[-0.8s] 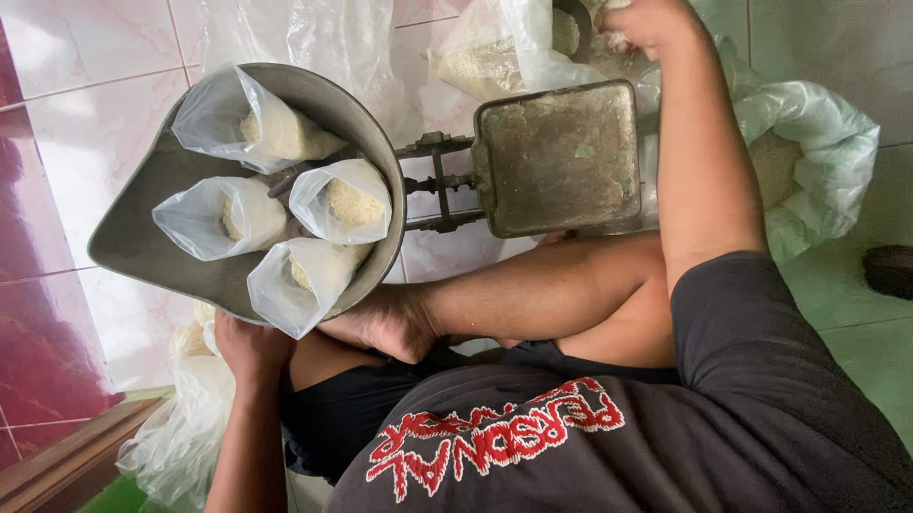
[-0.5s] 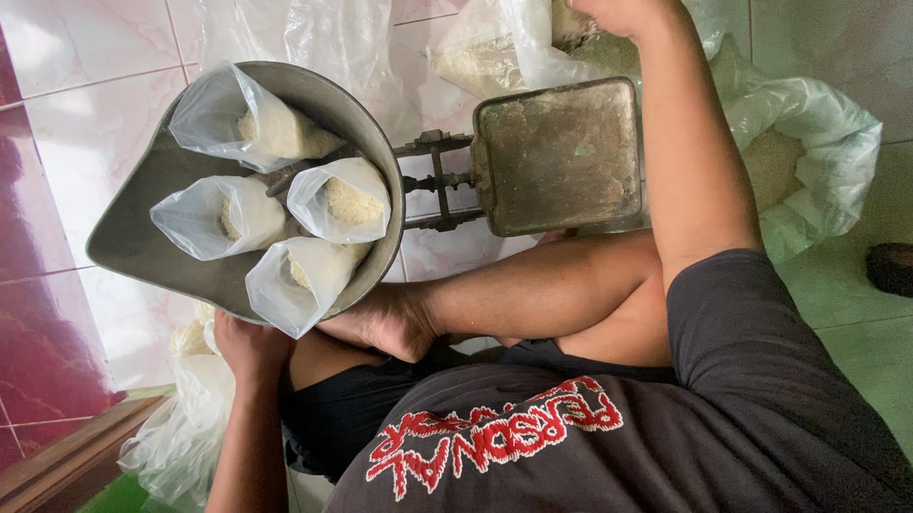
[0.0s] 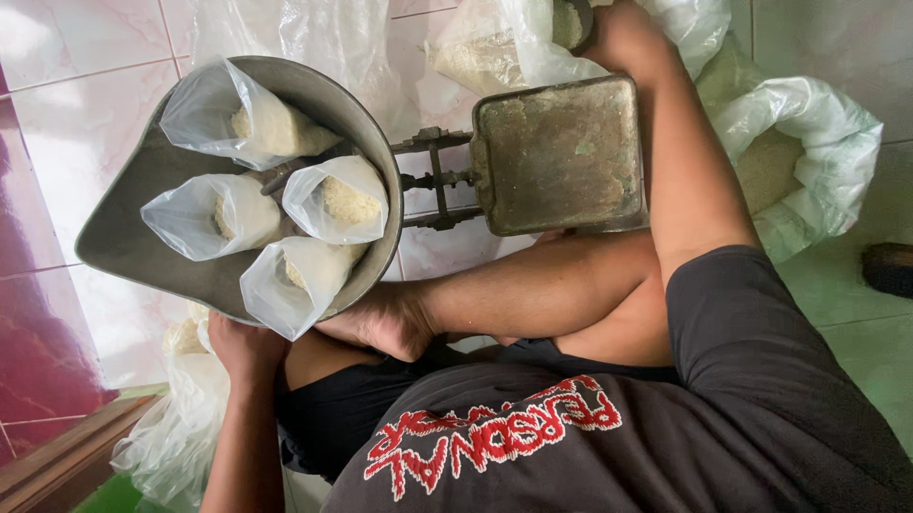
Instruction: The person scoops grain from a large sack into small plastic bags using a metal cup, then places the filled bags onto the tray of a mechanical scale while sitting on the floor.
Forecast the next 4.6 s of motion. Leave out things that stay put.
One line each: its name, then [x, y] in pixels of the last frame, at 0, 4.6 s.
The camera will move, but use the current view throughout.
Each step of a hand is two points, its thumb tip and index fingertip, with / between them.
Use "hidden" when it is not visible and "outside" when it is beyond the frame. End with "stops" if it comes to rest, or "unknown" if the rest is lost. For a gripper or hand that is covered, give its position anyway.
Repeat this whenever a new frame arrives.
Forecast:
small metal cup: [572, 24] [607, 60]
right hand: [568, 60]/[582, 47] [588, 98]/[638, 8]

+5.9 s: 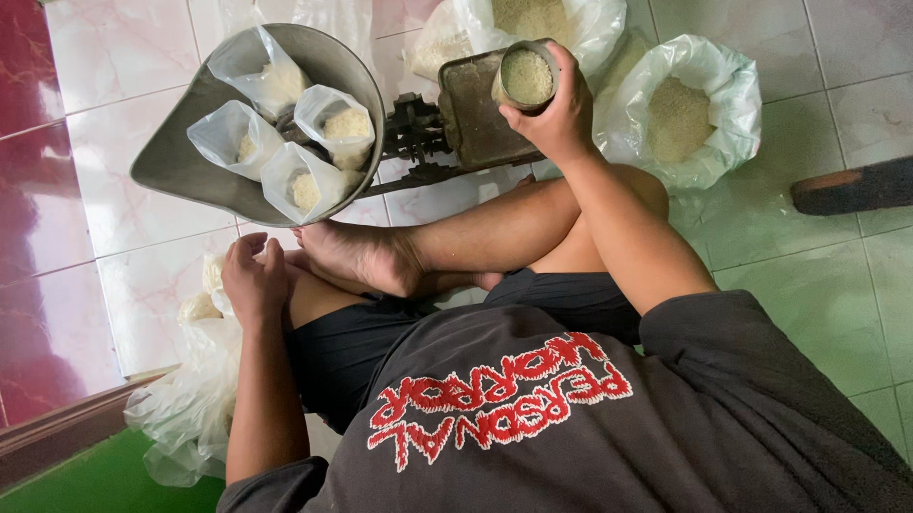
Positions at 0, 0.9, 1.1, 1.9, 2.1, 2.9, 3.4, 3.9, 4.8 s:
small metal cup: [526, 77] [531, 77] [525, 76] [524, 75] [528, 76] [518, 82] [521, 80] [517, 82] [633, 50]
left hand: [269, 245]/[264, 241] [268, 246]/[262, 242] [267, 247]/[262, 243] [286, 229]/[263, 209] [289, 229]/[263, 209] [297, 224]/[264, 207] [293, 226]/[263, 207] [286, 228]/[263, 207] [298, 224]/[268, 204]
right hand: [504, 104]/[549, 46] [507, 104]/[550, 47] [507, 105]/[548, 46] [504, 104]/[547, 46] [505, 105]/[546, 46] [499, 110]/[542, 54] [499, 109]/[541, 52] [490, 110]/[542, 49] [606, 58]/[653, 25]

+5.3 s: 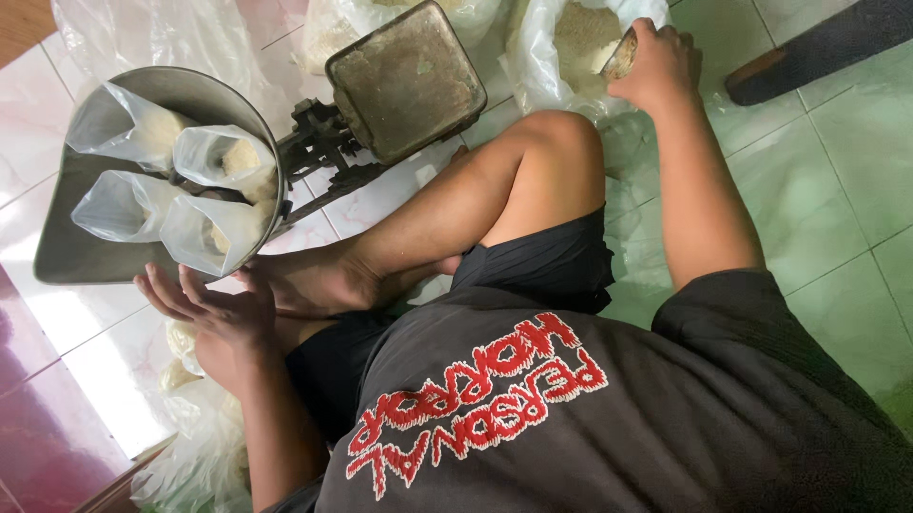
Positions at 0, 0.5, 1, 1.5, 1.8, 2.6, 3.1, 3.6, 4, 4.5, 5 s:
small metal cup: [622, 56] [640, 23] [648, 33] [454, 43] [401, 53] [399, 57] [398, 57] [401, 58] [398, 56] stops
left hand: [228, 268]/[183, 266] [231, 267]/[185, 264] [235, 264]/[184, 265] [222, 273]/[181, 265] [223, 274]/[178, 267] [223, 274]/[174, 269] [223, 275]/[173, 268] [224, 273]/[174, 269] [219, 274]/[175, 267] [212, 279]/[172, 270] [224, 272]/[175, 268]
right hand: [613, 84]/[640, 37] [622, 51]/[665, 9] [619, 59]/[674, 24] [441, 80]/[471, 7] [389, 88]/[414, 19] stops

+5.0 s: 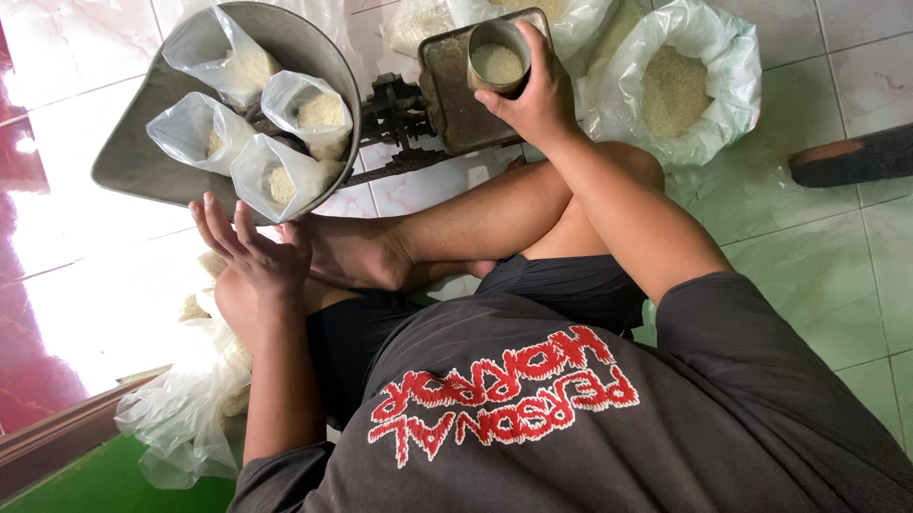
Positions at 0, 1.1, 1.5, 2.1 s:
small metal cup: [498, 56] [500, 62] [482, 155] [311, 224]
left hand: [285, 220]/[243, 205] [268, 230]/[242, 208] [364, 272]/[310, 233] [365, 249]/[265, 193]
right hand: [477, 90]/[521, 27] [480, 98]/[523, 28] [467, 203]/[498, 112] [436, 189]/[433, 108]

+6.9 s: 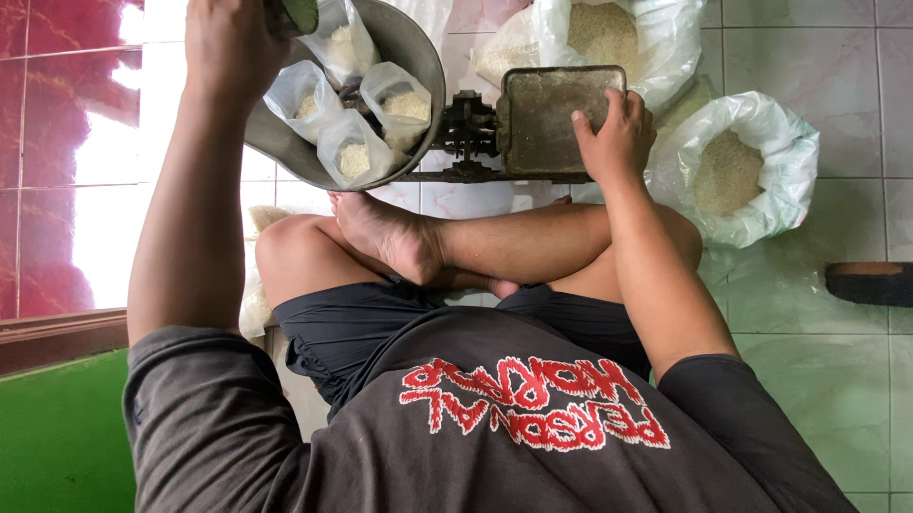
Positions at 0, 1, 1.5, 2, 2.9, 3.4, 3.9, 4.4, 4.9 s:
small metal cup: [291, 16] [244, 83] [266, 87] [265, 88] [266, 90] [270, 88] [272, 84] [251, 75] [270, 118]
left hand: [263, 29]/outside [232, 99]/[200, 30] [236, 110]/[240, 39] [237, 100]/[248, 49] [242, 91]/[251, 49] [242, 97]/[256, 48] [247, 85]/[263, 42] [254, 108]/[218, 49] [282, 151]/[233, 88]

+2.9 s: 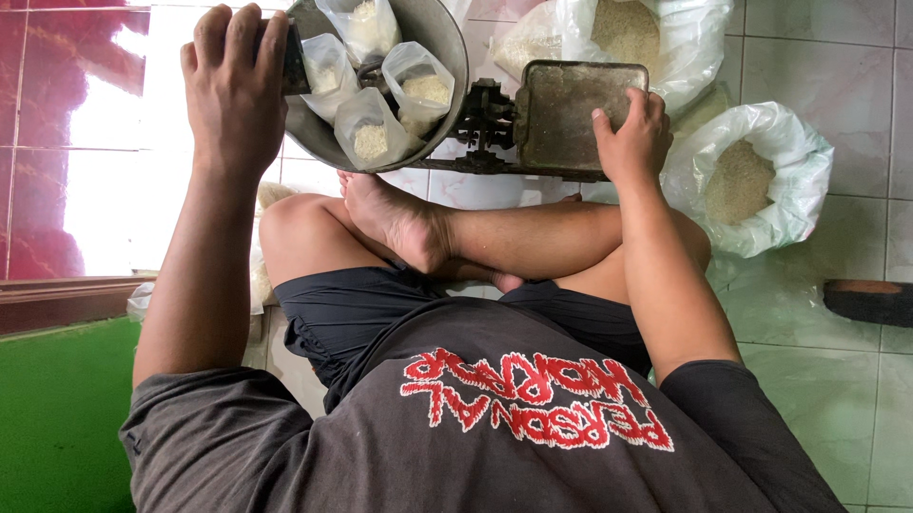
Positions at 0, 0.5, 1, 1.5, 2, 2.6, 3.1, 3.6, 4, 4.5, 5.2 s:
small metal cup: [288, 60] [292, 58] [295, 54] [273, 43] [292, 89] [349, 118] [357, 108] [475, 223] [584, 223] [748, 171] [796, 169]
left hand: [263, 60]/[276, 15] [262, 66]/[281, 14] [268, 53]/[290, 9] [273, 78]/[241, 13] [301, 125]/[257, 55] [340, 122]/[358, 88] [336, 124]/[360, 74] [474, 257]/[460, 180] [492, 261]/[502, 215] [466, 230]/[463, 206] [463, 228]/[461, 204]
right hand: [599, 112]/[626, 92] [600, 111]/[626, 92] [599, 111]/[626, 92] [599, 111]/[627, 91] [598, 112]/[624, 93] [599, 111]/[624, 93] [600, 111]/[624, 94] [552, 176]/[544, 142] [626, 209]/[614, 181] [734, 175]/[770, 165] [837, 174]/[810, 172]

